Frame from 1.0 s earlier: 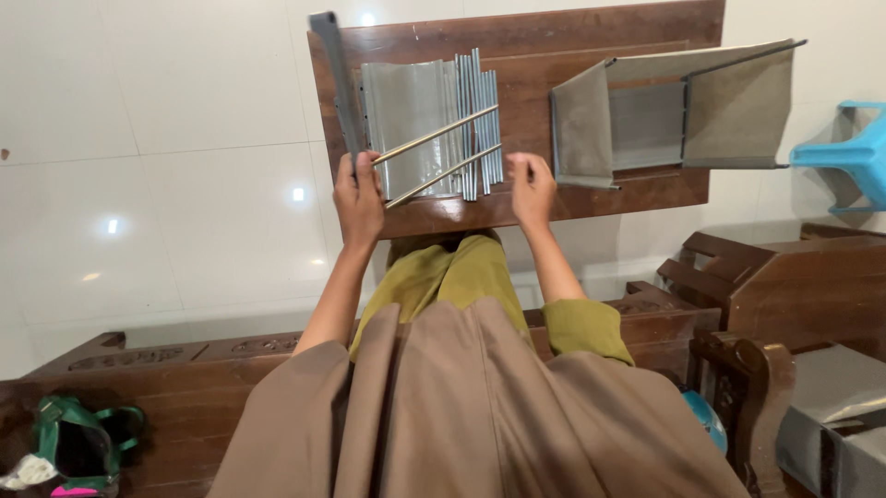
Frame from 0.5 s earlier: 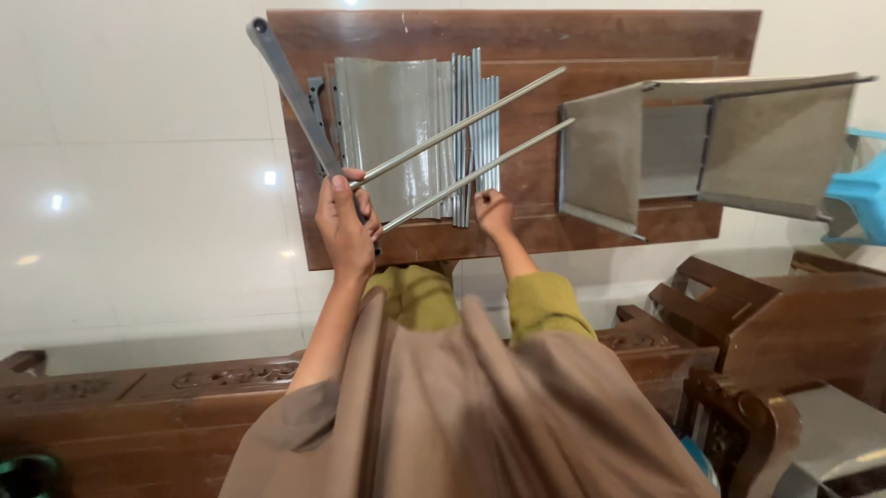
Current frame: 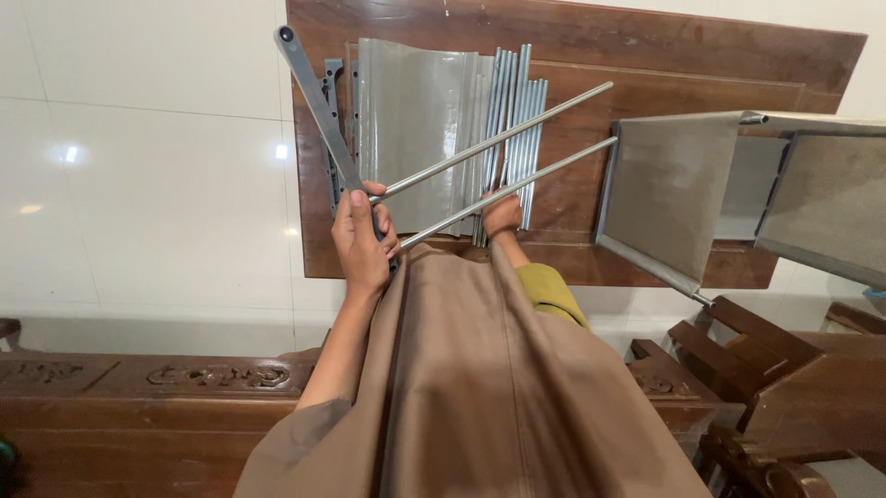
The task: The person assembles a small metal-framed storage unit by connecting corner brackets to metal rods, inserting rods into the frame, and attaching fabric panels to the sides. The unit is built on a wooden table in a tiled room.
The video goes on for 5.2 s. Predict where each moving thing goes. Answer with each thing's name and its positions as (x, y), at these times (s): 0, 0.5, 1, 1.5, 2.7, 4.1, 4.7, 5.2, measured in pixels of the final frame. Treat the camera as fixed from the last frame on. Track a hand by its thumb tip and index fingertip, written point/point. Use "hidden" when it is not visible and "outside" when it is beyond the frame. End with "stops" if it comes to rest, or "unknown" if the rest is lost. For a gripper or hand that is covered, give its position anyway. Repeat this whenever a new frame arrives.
gray plastic bracket with attached rods: (345, 163) (335, 170) (278, 194) (278, 238) (321, 327) (432, 340) (447, 347) (446, 338)
silver metal rod: hidden (503, 132) (499, 273) (523, 272) (576, 402) (696, 430) (681, 443) (695, 404)
left hand: (354, 193)/(381, 193) (342, 201)/(374, 203) (287, 250)/(332, 239) (278, 286)/(277, 255) (286, 350)/(351, 348) (411, 370)/(437, 371) (430, 373)/(450, 376) (435, 361)/(456, 368)
right hand: (486, 193)/(494, 197) (503, 193)/(511, 189) (519, 286)/(514, 273) (544, 315)/(527, 296) (504, 408)/(489, 365) (537, 407)/(546, 379) (508, 406)/(504, 395) (489, 366)/(518, 357)

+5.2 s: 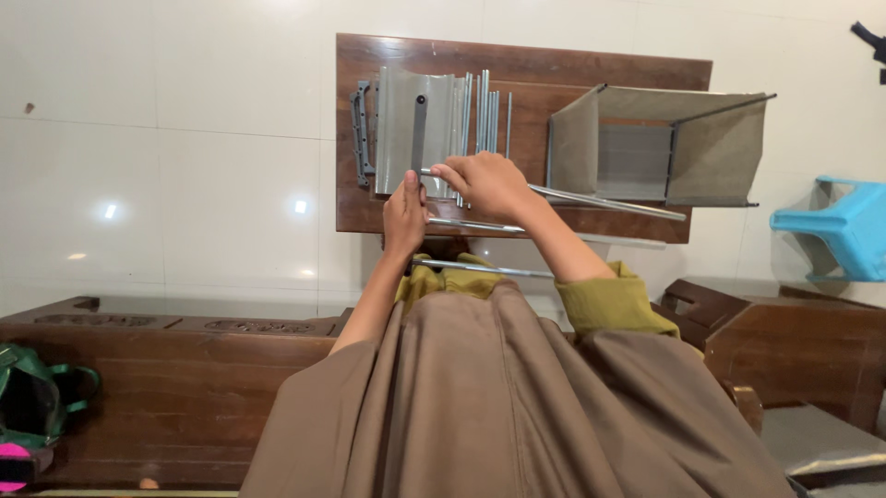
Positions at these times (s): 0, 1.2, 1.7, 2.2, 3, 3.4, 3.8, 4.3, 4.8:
gray plastic bracket with attached rods: (417, 169) (395, 167) (348, 167) (347, 137) (343, 133) (342, 109) (330, 123) (348, 156) (371, 168)
silver metal rod: (550, 192) (521, 150) (454, 97) (455, 85) (443, 85) (461, 53) (468, 46) (477, 126) (510, 164)
silver metal rod: hidden hidden hidden hidden (477, 122) (484, 172) (508, 149) (530, 173) (511, 162)
left hand: (409, 171)/(425, 202) (388, 166)/(409, 195) (333, 157)/(361, 178) (334, 130)/(358, 154) (333, 129)/(357, 151) (328, 102)/(358, 130) (317, 118)/(349, 144) (342, 154)/(365, 185) (369, 169)/(391, 194)
right hand: (436, 170)/(458, 182) (416, 159)/(432, 155) (504, 168)/(506, 172) (478, 180)/(481, 183) (463, 179)/(469, 174) (485, 178)/(479, 169) (500, 166)/(501, 161) (446, 172)/(443, 160) (419, 173)/(418, 156)

